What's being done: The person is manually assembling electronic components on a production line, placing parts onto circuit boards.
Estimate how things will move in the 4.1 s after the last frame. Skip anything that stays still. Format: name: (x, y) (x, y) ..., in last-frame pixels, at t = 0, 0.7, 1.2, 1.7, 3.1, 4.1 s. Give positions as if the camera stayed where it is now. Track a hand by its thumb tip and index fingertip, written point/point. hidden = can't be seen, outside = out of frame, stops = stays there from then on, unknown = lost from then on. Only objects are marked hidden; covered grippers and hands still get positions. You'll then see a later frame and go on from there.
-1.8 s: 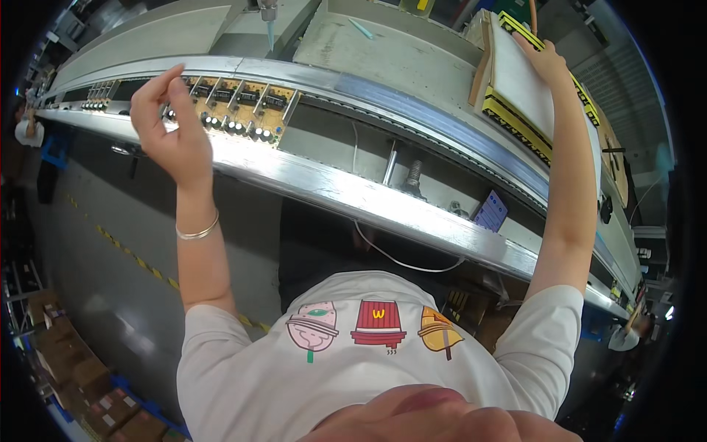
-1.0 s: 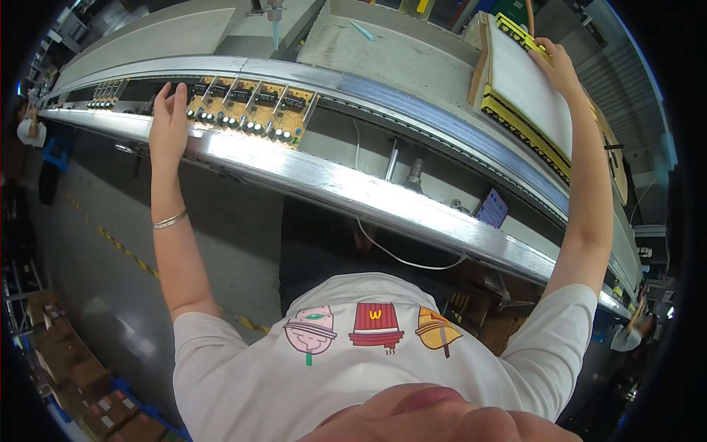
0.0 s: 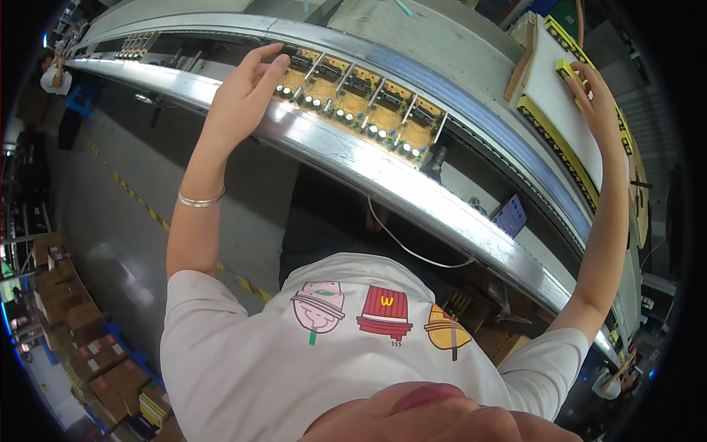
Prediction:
circuit board panel: (353, 102) (431, 116) stops
yellow transformer: (572, 77) (568, 64) (576, 42) (437, 107) (504, 171) (504, 171)
yellow transformer: hidden (557, 42) (554, 27) (417, 68) (467, 150) (467, 150)
yellow transformer: hidden (548, 13) (548, 13) (548, 13) (548, 13) (410, 89)
left hand: (282, 63)/(282, 53) (474, 41)/outside (528, 15)/outside (414, 75)/(429, 46) (432, 68)/(439, 54) outside
right hand: (568, 78)/(569, 65) (567, 66)/(579, 44) (565, 47)/(577, 38) (450, 118)/(443, 87) (507, 81)/(513, 49) (420, 109)/(416, 80)

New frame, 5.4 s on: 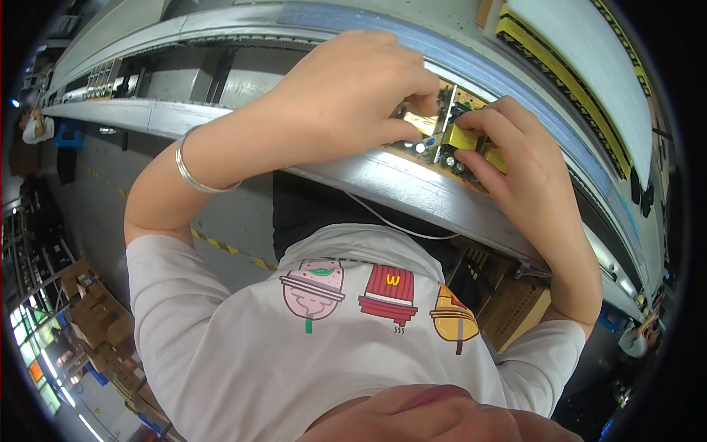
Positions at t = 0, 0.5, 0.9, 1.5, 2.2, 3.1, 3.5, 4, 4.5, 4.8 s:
circuit board panel: (451, 130) (451, 130) (451, 130) (451, 130) (451, 130) (451, 130) (510, 153) (438, 112) stops
yellow transformer: (462, 137) (476, 142) (497, 169) stops
yellow transformer: hidden hidden hidden hidden (413, 111) (361, 87) stops
left hand: (404, 123)/(407, 107) (413, 130)/(417, 112) (448, 84)/(442, 70) (423, 11)/(419, 8) (445, 11)/(429, 18) unknown
right hand: (470, 155)/(472, 132) (473, 158)/(477, 135) (547, 44)/(551, 24) unknown

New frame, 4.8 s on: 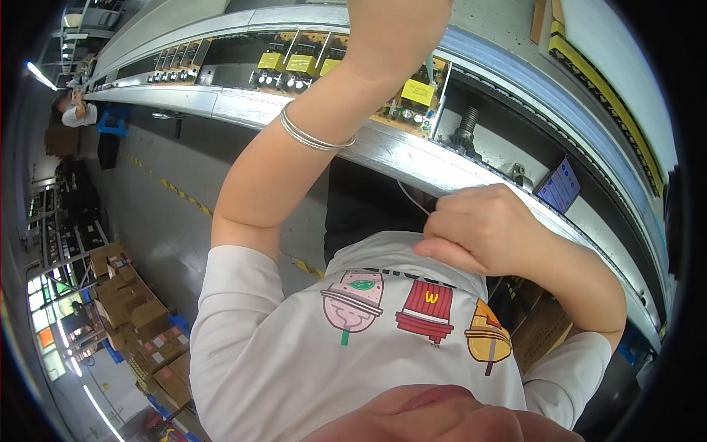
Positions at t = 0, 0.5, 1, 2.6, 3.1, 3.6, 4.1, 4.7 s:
glue syringe with blue tip: hidden (412, 33) (404, 46) hidden (316, 17) (344, 33) (333, 20) (341, 36)
right hand: (425, 229)/(450, 233) (407, 231)/(442, 228) (410, 229)/(444, 227) (394, 225)/(428, 223) unknown

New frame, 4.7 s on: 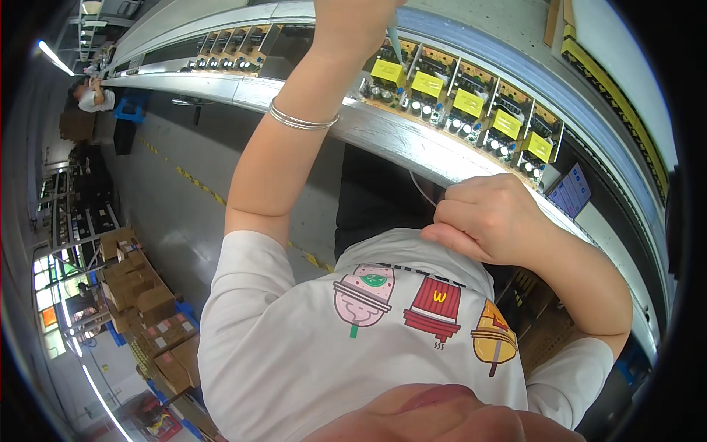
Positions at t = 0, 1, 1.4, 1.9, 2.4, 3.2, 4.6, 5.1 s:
circuit board panel: (466, 106) (466, 106) (474, 100) (514, 125) (532, 136) (282, 38) stops
circuit board panel: (230, 50) (230, 50) (252, 51) (247, 51) (254, 52) (279, 53) stops
glue syringe with blue tip: (394, 38) hidden hidden (161, 8) stops
yellow transformer: hidden hidden hidden hidden hidden hidden (260, 7) (290, 49)
yellow transformer: hidden hidden hidden hidden hidden hidden (243, 9) (261, 42)
left hand: outside outside (199, 41)/(193, 47) (199, 51)/(203, 51) (211, 54)/(220, 45) (211, 55)/(221, 40) (271, 16)/outside (290, 52)/(296, 38)
right hand: (429, 225)/(457, 226) (411, 198)/(417, 159) (372, 134)/(399, 98) (446, 153)/(480, 140) (541, 177)/(553, 183) unknown

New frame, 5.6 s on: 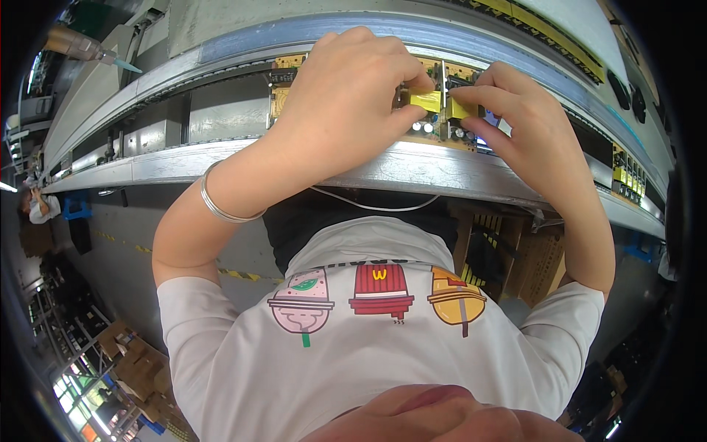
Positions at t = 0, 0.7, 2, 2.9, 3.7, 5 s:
yellow transformer: (462, 106) (456, 106) (523, 137) stops
yellow transformer: hidden hidden hidden (441, 45) (438, 103) (458, 108)
yellow transformer: hidden hidden hidden (399, 43) (385, 99) (424, 104)
left hand: (411, 105)/(412, 88) (396, 103)/(398, 90) outside (415, 55)/(411, 20) (377, 97)/(380, 79) (410, 100)/(408, 90)

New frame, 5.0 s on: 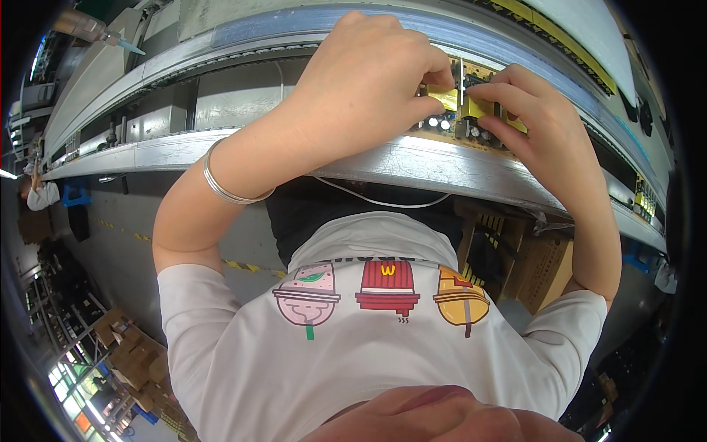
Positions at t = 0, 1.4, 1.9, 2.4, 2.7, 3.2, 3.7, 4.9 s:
circuit board panel: (473, 110) (473, 110) (473, 110) (473, 110) (473, 110) (473, 110) (465, 107) (367, 103)
glue syringe with blue tip: (86, 28) (86, 28) hidden hidden hidden hidden hidden (487, 104)
yellow transformer: (476, 106) (464, 114) stops
yellow transformer: (443, 99) (415, 104) stops
yellow transformer: hidden hidden (456, 58) (450, 79) (457, 83) (462, 92) stops
left hand: (426, 95)/(424, 84) outside outside outside outside (72, 33)/(57, 46) unknown

